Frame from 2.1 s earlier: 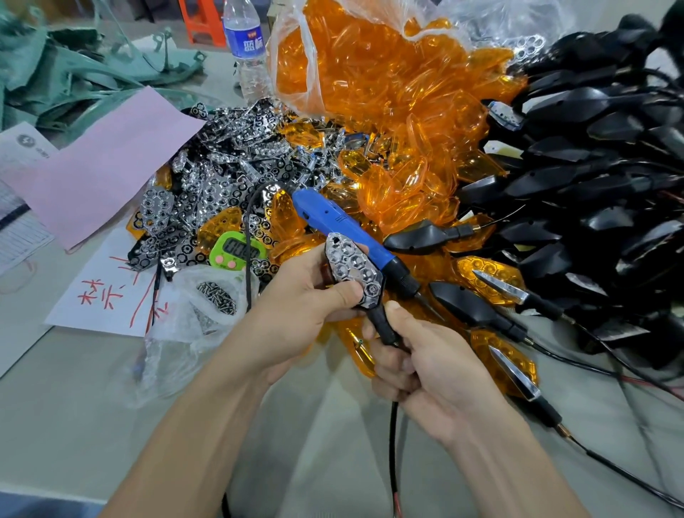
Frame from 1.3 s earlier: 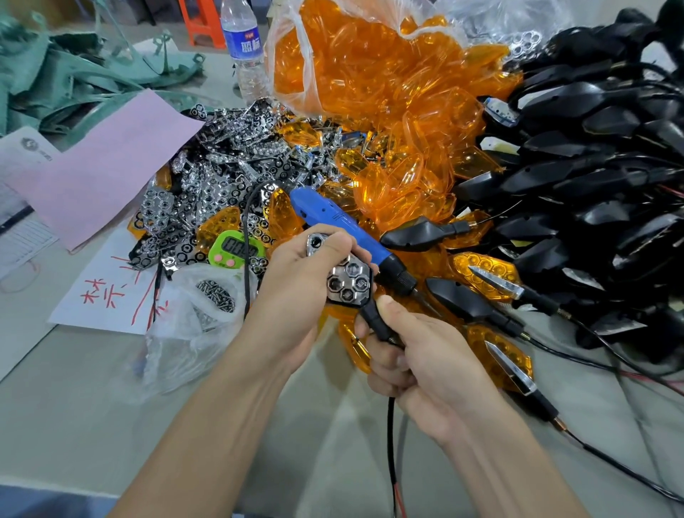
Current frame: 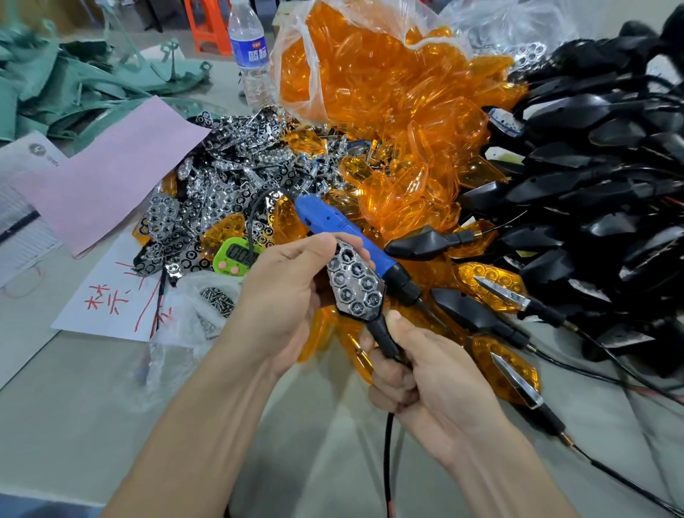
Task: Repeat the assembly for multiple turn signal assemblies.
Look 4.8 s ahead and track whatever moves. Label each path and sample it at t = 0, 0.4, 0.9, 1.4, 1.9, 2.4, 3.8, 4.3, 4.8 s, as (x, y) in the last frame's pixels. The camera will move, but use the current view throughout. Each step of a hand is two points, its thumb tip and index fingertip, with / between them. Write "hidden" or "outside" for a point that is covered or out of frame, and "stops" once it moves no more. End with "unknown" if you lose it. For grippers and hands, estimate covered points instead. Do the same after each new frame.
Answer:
black turn signal housing with chrome reflector: (358, 288) (359, 299) (351, 289) (350, 293) (372, 290) (475, 291) (517, 321) (494, 322) (432, 322)
amber lens with chrome strip: (358, 354) (358, 354) (358, 354) (358, 354) (358, 354) (358, 354) (374, 367) (365, 364) (399, 362)
left hand: (331, 235)/(363, 250) (330, 257)/(368, 263) (340, 237)/(360, 235) (329, 244)/(364, 239) (350, 236)/(378, 233) (431, 213)/(454, 221) (401, 343)/(419, 327) (365, 383)/(382, 367) (393, 383)/(402, 331)
right hand: (385, 315)/(360, 348) (388, 322)/(363, 355) (375, 317)/(349, 351) (372, 322)/(347, 354) (394, 317)/(368, 346) (487, 324)/(463, 345) (525, 357)/(499, 379) (507, 357)/(479, 379) (455, 355)/(432, 388)

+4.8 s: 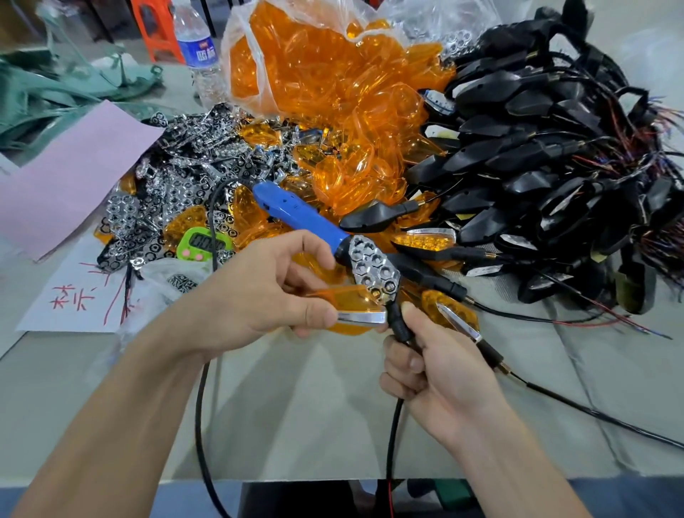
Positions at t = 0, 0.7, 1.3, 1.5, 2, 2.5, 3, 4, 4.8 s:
black turn signal housing with chrome reflector: (377, 276) (356, 284) (342, 291) (338, 287) (325, 286) (330, 270) (334, 258) (331, 239) (345, 252)
amber lens with chrome strip: (347, 310) (346, 279) (330, 291) (326, 286) (310, 286) (322, 280) (321, 276) (349, 233) (358, 271)
left hand: (338, 321)/(342, 276) (347, 264)/(337, 219) (305, 252)/(331, 243) (299, 247)/(322, 236) (288, 240)/(309, 238) (299, 246)/(312, 233) (305, 248)/(317, 229) (334, 239)/(339, 212) (345, 262)/(335, 231)
right hand: (401, 304)/(379, 329) (380, 307)/(354, 338) (374, 314)/(344, 350) (372, 309)/(339, 343) (325, 335)/(326, 293) (314, 298)/(321, 242) (321, 281)/(330, 232) (326, 265)/(319, 231) (349, 282)/(346, 227)

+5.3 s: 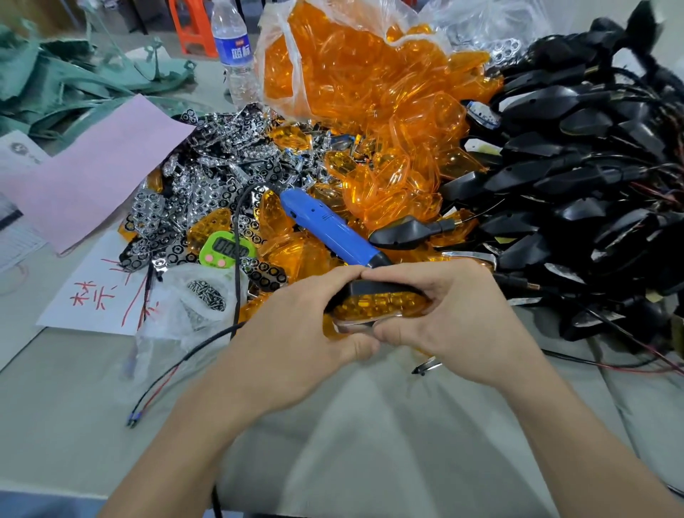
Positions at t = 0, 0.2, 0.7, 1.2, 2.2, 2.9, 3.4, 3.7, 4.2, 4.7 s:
black turn signal housing with chrome reflector: (372, 290) (369, 287) (362, 270) (336, 269) (146, 231) (195, 238) (308, 256) (319, 259) (332, 262) (335, 269)
amber lens with chrome strip: (379, 308) (378, 306) (378, 285) (343, 286) (112, 220) hidden hidden hidden hidden hidden
small metal screw: hidden hidden hidden hidden hidden hidden hidden (339, 228) (341, 237) (341, 249)
left hand: (381, 340)/(377, 267) (383, 332)/(379, 276) (377, 306)/(378, 269) (346, 302)/(349, 253) (128, 219)/(148, 211) (179, 217)/(206, 223) (304, 234)/(319, 234) (312, 238)/(335, 243) (326, 235)/(350, 244) (330, 241)/(352, 252)
right hand: (375, 332)/(360, 267) (371, 330)/(365, 264) (386, 308)/(382, 261) (341, 300)/(337, 250) (204, 268)/(205, 275) (255, 226)/(249, 234) (359, 220)/(350, 214) (341, 224)/(345, 221) (347, 238)/(341, 233) (344, 254)/(340, 241)

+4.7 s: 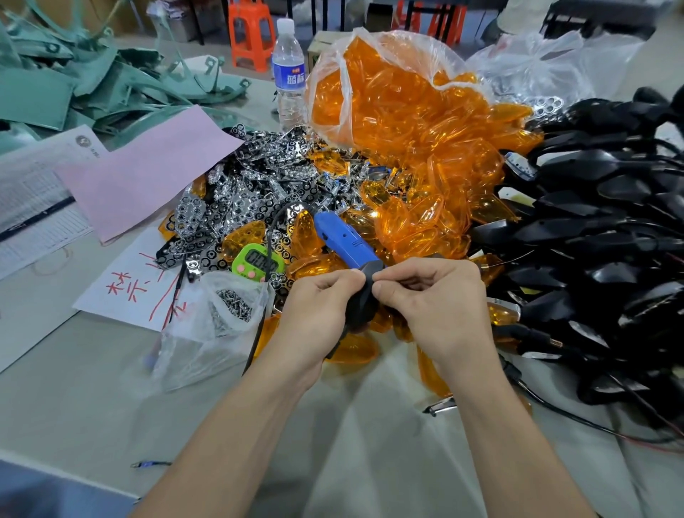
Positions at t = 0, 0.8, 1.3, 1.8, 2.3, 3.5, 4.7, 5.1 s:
black turn signal housing with chrome reflector: (361, 298) (363, 302) (345, 288) (233, 244) (291, 284) (346, 315) (342, 307) (349, 298)
blue electric screwdriver: (357, 250) (357, 250) (357, 250) (362, 240) (498, 171) (506, 133) hidden hidden
small metal screw: (371, 281) (374, 285) (350, 267) hidden hidden hidden hidden hidden
left hand: (360, 271)/(381, 284) (365, 275)/(384, 287) (333, 265)/(355, 277) (215, 222)/(249, 230) (278, 262)/(290, 273) (336, 289)/(354, 305) (326, 281)/(351, 295) (337, 279)/(354, 280)
right hand: (373, 286)/(372, 274) (373, 290)/(382, 287) (391, 260)/(398, 246) (356, 261)/(368, 235) (437, 184)/(460, 165) (379, 199)/(403, 179) unknown

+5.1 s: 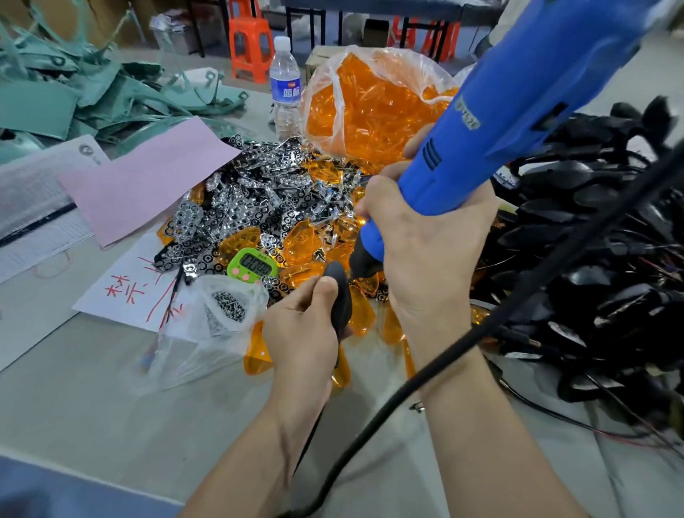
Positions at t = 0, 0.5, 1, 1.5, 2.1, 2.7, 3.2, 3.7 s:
black turn signal housing with chrome reflector: (339, 299) (336, 306) (336, 312) (333, 306) (246, 248) (372, 229) (574, 272) (490, 354)
amber lens with chrome strip: hidden hidden hidden hidden (230, 222) (345, 218) (534, 267) hidden
blue electric screwdriver: hidden hidden (478, 153) (486, 143) (398, 268) (381, 341) stops
left hand: (327, 281)/(344, 282) (326, 284)/(343, 294) (326, 286)/(340, 295) (322, 282)/(340, 290) (236, 242)/(229, 217) (369, 243)/(355, 182) (564, 296)/(551, 263) (447, 411)/(473, 396)

